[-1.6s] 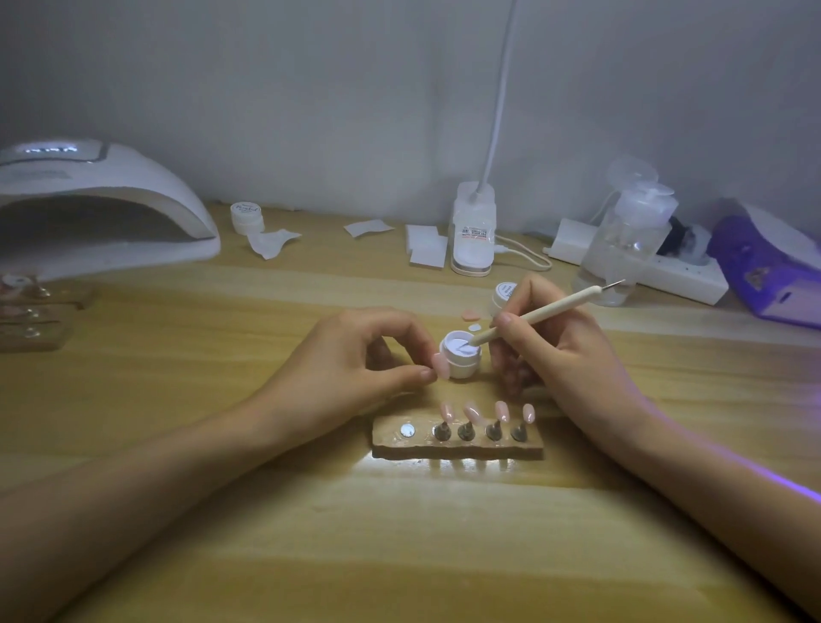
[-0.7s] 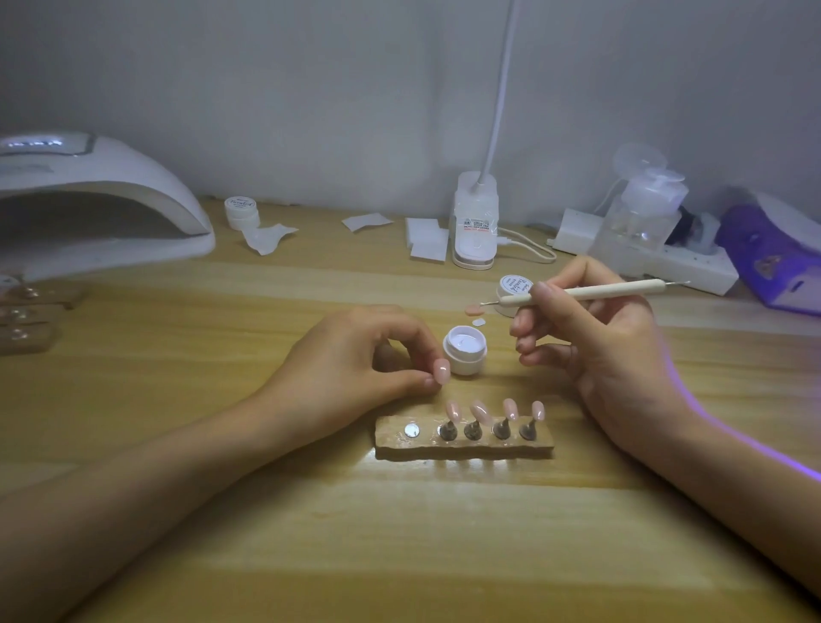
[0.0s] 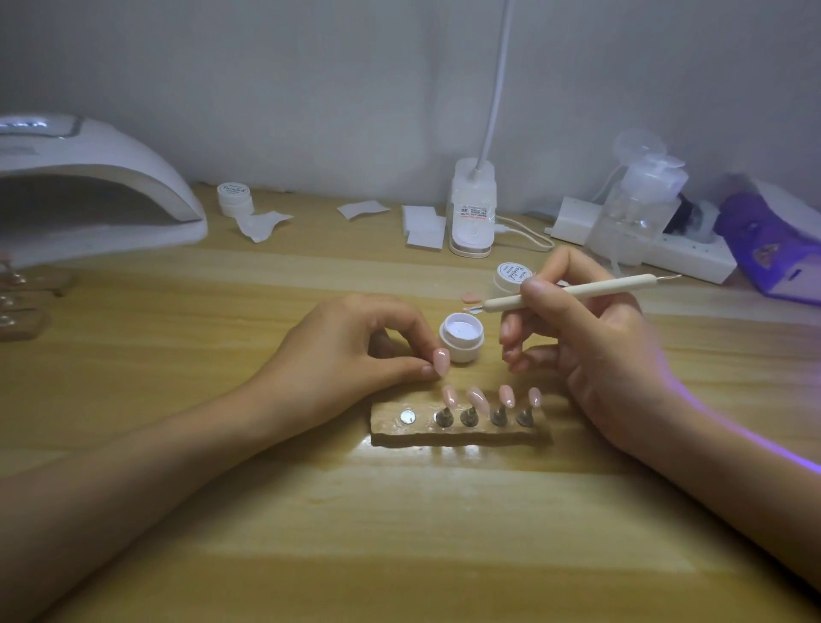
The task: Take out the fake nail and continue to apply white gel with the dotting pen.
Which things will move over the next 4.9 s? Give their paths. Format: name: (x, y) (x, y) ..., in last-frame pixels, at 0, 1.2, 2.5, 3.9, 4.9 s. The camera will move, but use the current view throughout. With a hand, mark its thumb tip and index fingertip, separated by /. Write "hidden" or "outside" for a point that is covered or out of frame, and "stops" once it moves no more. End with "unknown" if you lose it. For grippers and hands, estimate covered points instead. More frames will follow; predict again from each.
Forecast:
cream dotting pen: (573, 292) (540, 318) (551, 314) (554, 302) (582, 284)
right hand: (517, 281)/(541, 306) (481, 320)/(505, 331) (496, 307)/(519, 326) (498, 293)/(521, 316) (538, 265)/(546, 293)

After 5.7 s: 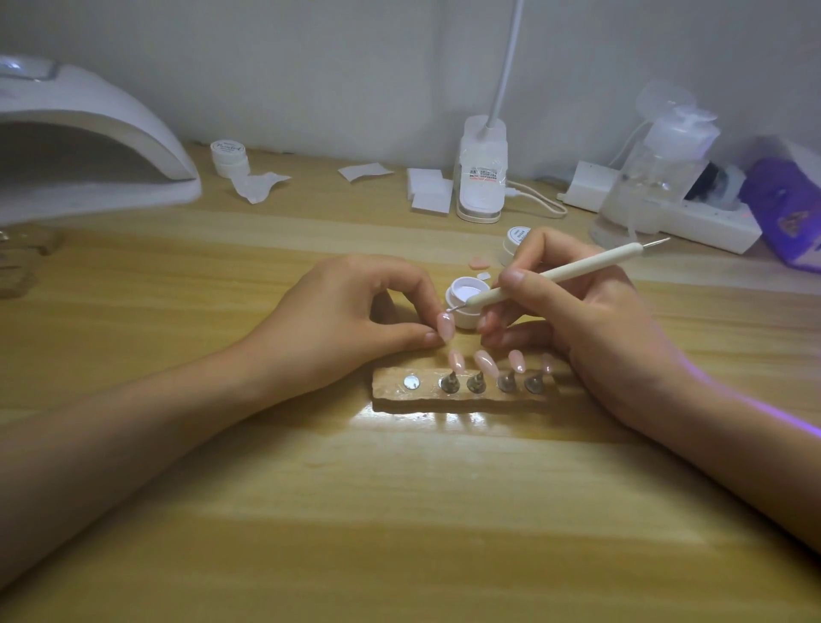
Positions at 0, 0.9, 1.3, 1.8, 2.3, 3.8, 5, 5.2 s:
right hand: (498, 272)/(517, 294) (492, 269)/(517, 294) (505, 259)/(526, 282) (498, 269)/(522, 289) (487, 284)/(512, 301) (485, 289)/(515, 307) (499, 279)/(520, 297) (486, 283)/(512, 301)

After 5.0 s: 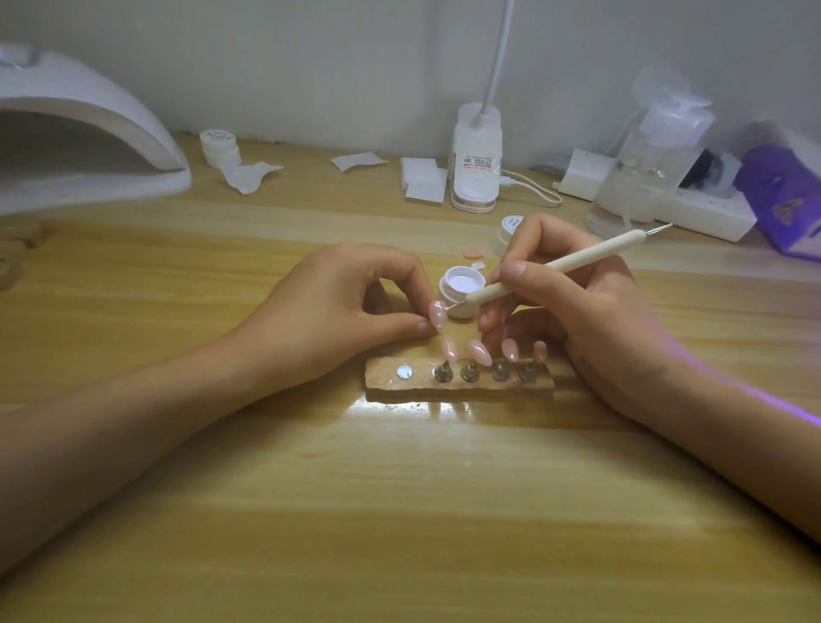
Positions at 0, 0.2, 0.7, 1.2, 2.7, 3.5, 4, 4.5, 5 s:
cream dotting pen: (557, 266) (549, 268) (547, 269) (547, 268) (584, 248) (589, 244) (590, 242) stops
pink fake nail on metal stand: (437, 316) (437, 316) (436, 316) (436, 317) (435, 319) (407, 352) stops
left hand: (436, 330)/(437, 325) (436, 331)/(437, 326) (436, 330)/(437, 326) (436, 330)/(437, 325) (435, 332)/(435, 327) (417, 377)/(410, 362) (433, 380)/(430, 358) (453, 369)/(451, 366) (454, 364)/(446, 365)
right hand: (492, 267)/(513, 285) (479, 272)/(506, 289) (479, 274)/(503, 289) (480, 272)/(503, 289) (518, 242)/(537, 261) (521, 240)/(544, 257) (537, 235)/(545, 255) (536, 233)/(544, 254) (545, 229)/(554, 246)

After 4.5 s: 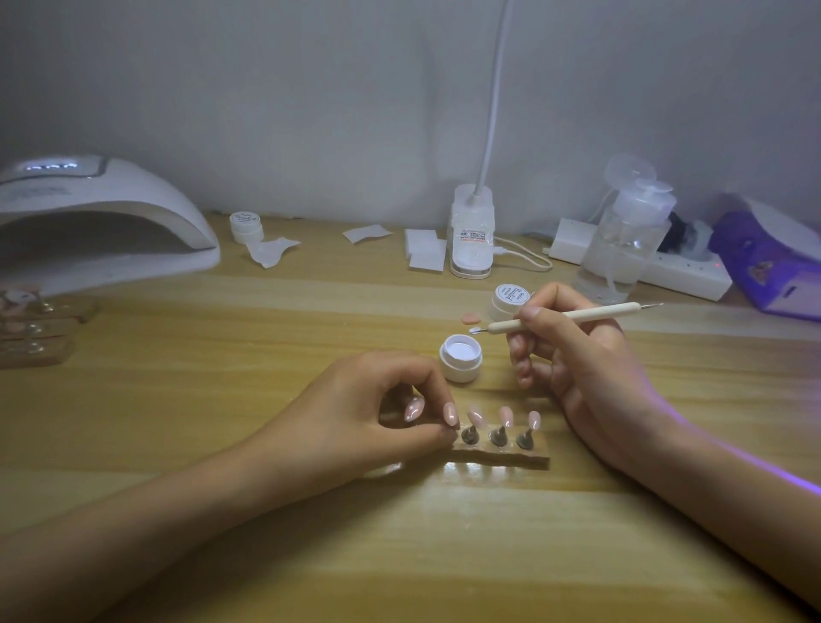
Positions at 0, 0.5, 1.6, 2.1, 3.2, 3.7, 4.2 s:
cream dotting pen: (566, 317) (569, 314) (537, 322) (555, 310) (565, 299) (564, 302) (536, 331)
pink fake nail on metal stand: (450, 419) (449, 426) (429, 339) (431, 352) (436, 382) stops
left hand: (452, 433)/(449, 433) (452, 429)/(445, 431) (441, 354)/(435, 349) (445, 370)/(434, 362) (430, 397)/(436, 392) stops
right hand: (521, 311)/(530, 327) (528, 307)/(538, 320) (485, 319)/(512, 336) (510, 299)/(528, 319) (534, 280)/(545, 308) (531, 282)/(538, 311) (493, 322)/(516, 344)

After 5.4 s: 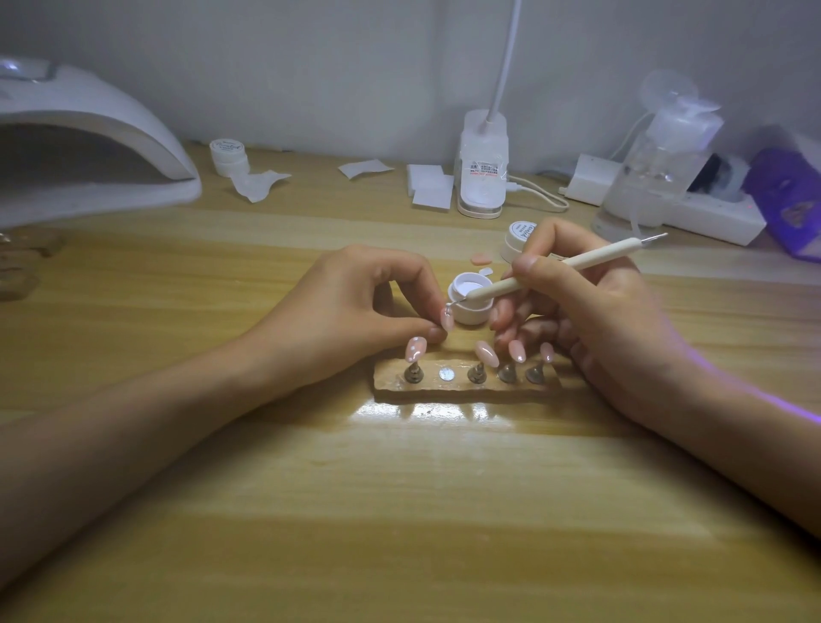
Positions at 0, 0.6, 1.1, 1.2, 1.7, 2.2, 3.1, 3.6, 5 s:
left hand: (438, 338)/(445, 333) (439, 337)/(447, 332) (437, 339)/(445, 332) (437, 339)/(445, 333) (437, 338)/(444, 330) (439, 339)/(443, 331) (439, 338)/(446, 328) (437, 326)/(440, 317) (437, 328)/(438, 317)

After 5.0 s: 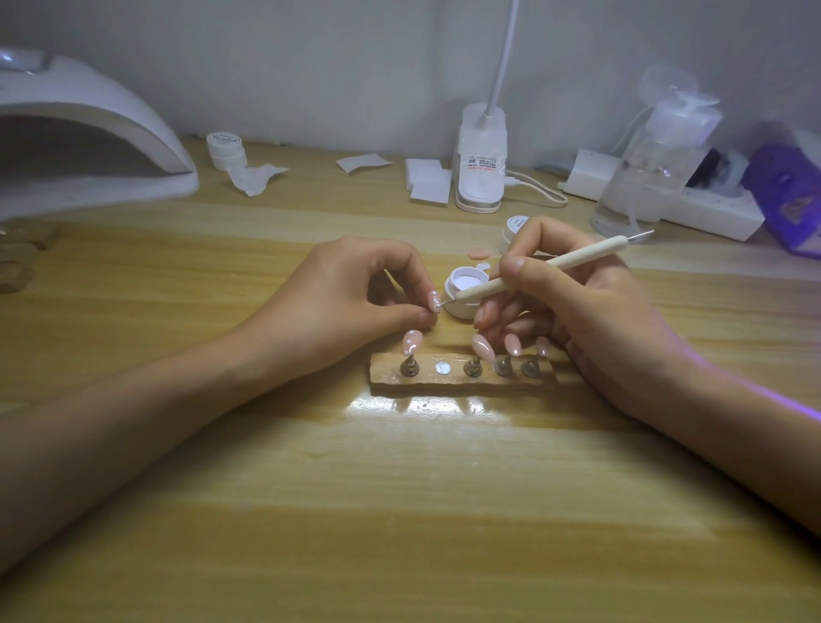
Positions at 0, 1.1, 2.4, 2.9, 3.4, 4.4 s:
cream dotting pen: (543, 268) (545, 266) (555, 255) (560, 254) (580, 235) (600, 212)
pink fake nail on metal stand: (434, 304) (434, 306) (433, 307) (434, 315) (427, 275) (448, 353)
left hand: (434, 322)/(434, 311) (433, 322)/(433, 312) (433, 322)/(433, 315) (424, 325)/(430, 319) (460, 299)/(434, 289) (448, 369)/(447, 366)
right hand: (496, 261)/(516, 282) (497, 255)/(518, 276) (516, 240)/(525, 267) (523, 235)/(530, 264) (551, 212)/(561, 237) (607, 198)/(585, 203)

